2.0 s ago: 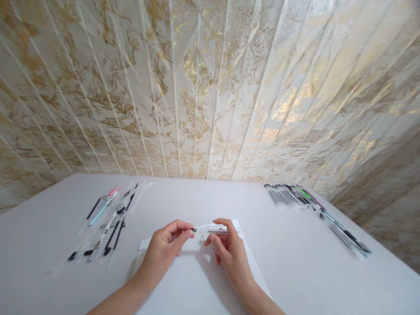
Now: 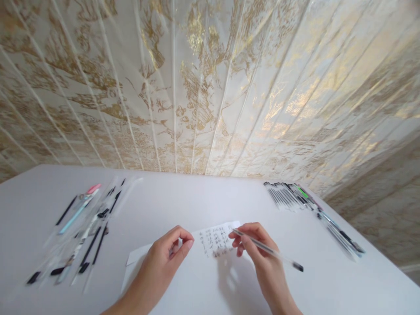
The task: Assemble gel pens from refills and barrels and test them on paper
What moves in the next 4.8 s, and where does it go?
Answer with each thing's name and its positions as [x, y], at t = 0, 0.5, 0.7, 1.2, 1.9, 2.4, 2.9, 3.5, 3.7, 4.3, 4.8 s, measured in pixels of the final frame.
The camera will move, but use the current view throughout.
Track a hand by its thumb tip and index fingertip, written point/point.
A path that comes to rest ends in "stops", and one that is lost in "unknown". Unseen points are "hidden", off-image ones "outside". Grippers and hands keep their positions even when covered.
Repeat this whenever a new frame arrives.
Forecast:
clear gel pen with black end: [266, 248] [270, 246] [280, 247] [234, 256] [236, 262] [234, 263] [236, 262] [236, 260] [236, 260] [251, 253] [214, 289]
small clear pen cap: [180, 242] [181, 243] [180, 243] [181, 243] [180, 243] [180, 243] [181, 243] [181, 243] [181, 243] [174, 256] [187, 251]
left hand: [192, 241]/[190, 250] [192, 242]/[189, 252] [192, 242]/[189, 252] [193, 241]/[190, 251] [192, 242]/[190, 252] [193, 241]/[190, 251] [193, 241]/[190, 252] [193, 242]/[190, 253] [193, 242]/[190, 252] [181, 238]/[188, 232] [189, 238]/[191, 232]
right hand: [242, 235]/[239, 235] [245, 235]/[242, 236] [256, 229]/[252, 228] [212, 258]/[216, 269] [215, 260]/[219, 271] [215, 261]/[212, 265] [216, 259]/[216, 269] [216, 261]/[216, 270] [217, 259]/[218, 269] [230, 244]/[228, 249] [215, 289]/[210, 296]

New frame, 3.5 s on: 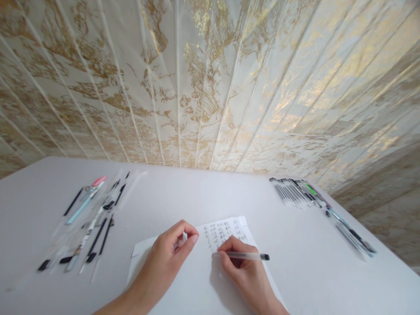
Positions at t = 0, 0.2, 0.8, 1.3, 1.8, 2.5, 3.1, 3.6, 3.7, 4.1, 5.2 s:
clear gel pen with black end: [241, 255] [241, 255] [257, 249] [219, 284] [218, 285] [217, 284] [276, 219] [349, 233] hidden hidden hidden
small clear pen cap: [185, 236] [185, 236] [178, 249] [192, 245] [195, 252] [196, 254] hidden hidden hidden hidden hidden
left hand: [197, 236]/[194, 246] [197, 236]/[195, 246] [185, 232]/[193, 226] [193, 232]/[196, 226] [196, 235]/[201, 234] [201, 239]/[208, 236] [234, 310]/[237, 273] unknown
right hand: [221, 255]/[221, 264] [222, 253]/[222, 263] [235, 239]/[233, 244] [220, 284]/[215, 291] [215, 283]/[207, 290] [210, 281]/[202, 286] [271, 234]/[273, 239] [349, 236]/[349, 240] [342, 231]/[343, 232] [247, 223]/[242, 223] [217, 229]/[207, 224]

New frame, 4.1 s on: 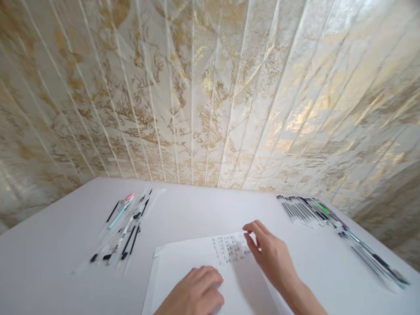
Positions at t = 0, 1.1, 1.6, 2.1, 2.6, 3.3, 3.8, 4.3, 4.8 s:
clear pen barrel: hidden [215, 234] [221, 255] [221, 255] [229, 225] [234, 232] [211, 243] [233, 226] [230, 230]
black ink refill: [113, 212] [113, 212] [113, 211] [113, 211] [176, 221] [197, 247] [199, 246] [236, 226] [235, 229]
right hand: [250, 234]/[246, 234] [222, 235]/[215, 233] [232, 225]/[227, 243] [232, 227]/[226, 243] [240, 223]/[235, 224] [241, 222]/[237, 229] [224, 238]/[221, 239] [241, 224]/[237, 226] [238, 224]/[232, 228]

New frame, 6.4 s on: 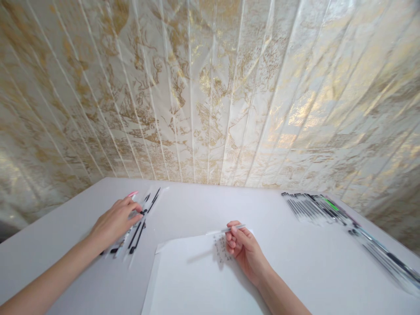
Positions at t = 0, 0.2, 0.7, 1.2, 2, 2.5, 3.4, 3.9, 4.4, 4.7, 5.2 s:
clear pen barrel: [227, 229] [225, 230] [223, 229] [221, 234] [212, 241] [212, 240] [211, 235] stops
black ink refill: [233, 228] [232, 228] [233, 229] [228, 233] [220, 243] [220, 243] [219, 237] stops
small black pen end plug: [143, 213] [144, 211] [195, 230] [196, 235] [192, 235] [193, 235] [191, 233] [189, 231] stops
left hand: [141, 214]/[141, 215] [145, 214]/[143, 217] [195, 232]/[195, 234] [196, 237]/[196, 237] [193, 239]/[193, 238] [193, 240]/[193, 238] [191, 235]/[191, 235] [190, 232]/[190, 232] [189, 233]/[190, 233] [189, 230]/[190, 231] [187, 228]/[190, 230]
right hand: [232, 226]/[230, 226] [232, 226]/[229, 227] [231, 229]/[229, 229] [224, 235]/[223, 234] [216, 245]/[218, 247] [217, 245]/[215, 242] [222, 239]/[222, 241] [225, 237]/[225, 238] [225, 235]/[226, 240] [225, 236]/[224, 236] [223, 239]/[223, 241]

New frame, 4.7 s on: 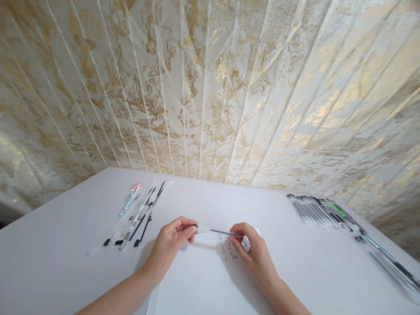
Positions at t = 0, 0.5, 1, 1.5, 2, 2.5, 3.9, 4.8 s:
clear pen barrel: [219, 232] [218, 233] [219, 232] [218, 234] [216, 234] [215, 238] [203, 258] [203, 258]
black ink refill: [226, 233] [225, 234] [226, 234] [225, 236] [224, 236] [222, 240] [209, 264] [209, 264]
small black pen end plug: [196, 227] [196, 225] [197, 226] [197, 227] [194, 230] [195, 231] hidden [185, 237]
left hand: [196, 226]/[197, 228] [195, 225]/[196, 226] [195, 225]/[197, 228] [195, 225]/[197, 231] [194, 224]/[186, 241] [193, 226]/[186, 242] [211, 231]/[210, 216] [215, 233]/[226, 240]
right hand: [233, 235]/[231, 235] [230, 238]/[230, 239] [231, 236]/[229, 234] [233, 236]/[233, 249] [232, 238]/[230, 240] [228, 242]/[230, 250] [278, 212]/[229, 200] [249, 228]/[208, 216]

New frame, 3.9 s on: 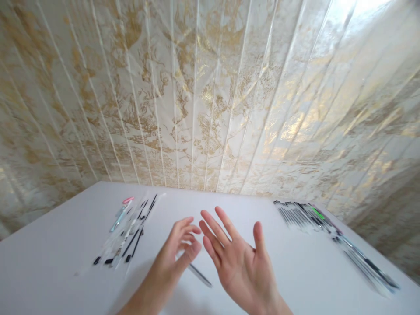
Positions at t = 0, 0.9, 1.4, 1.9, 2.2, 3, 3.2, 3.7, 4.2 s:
clear pen barrel: [194, 270] [194, 270] [194, 270] [194, 270] [194, 270] [226, 244] [213, 245] [199, 241] [191, 244]
black ink refill: [199, 276] [199, 276] [199, 276] [199, 276] [199, 276] [217, 245] [203, 243] [190, 234] [183, 237]
small black pen end plug: hidden [178, 248] [178, 248] [178, 248] [178, 248] [248, 240] [235, 246] [218, 253] [209, 254]
left hand: [201, 241]/[201, 227] [205, 243]/[216, 249] [214, 269]/[216, 244] [211, 253]/[218, 248] [197, 270]/[199, 231] [209, 255]/[206, 245] [200, 245]/[198, 255] [193, 236]/[198, 241] [188, 235]/[188, 248]
right hand: [257, 220]/[216, 211] [234, 236]/[199, 227] [238, 234]/[198, 227] [232, 244]/[198, 233] [229, 229]/[211, 230] [231, 232]/[213, 235] [219, 244]/[216, 245] [210, 254]/[209, 247] [210, 256]/[214, 268]

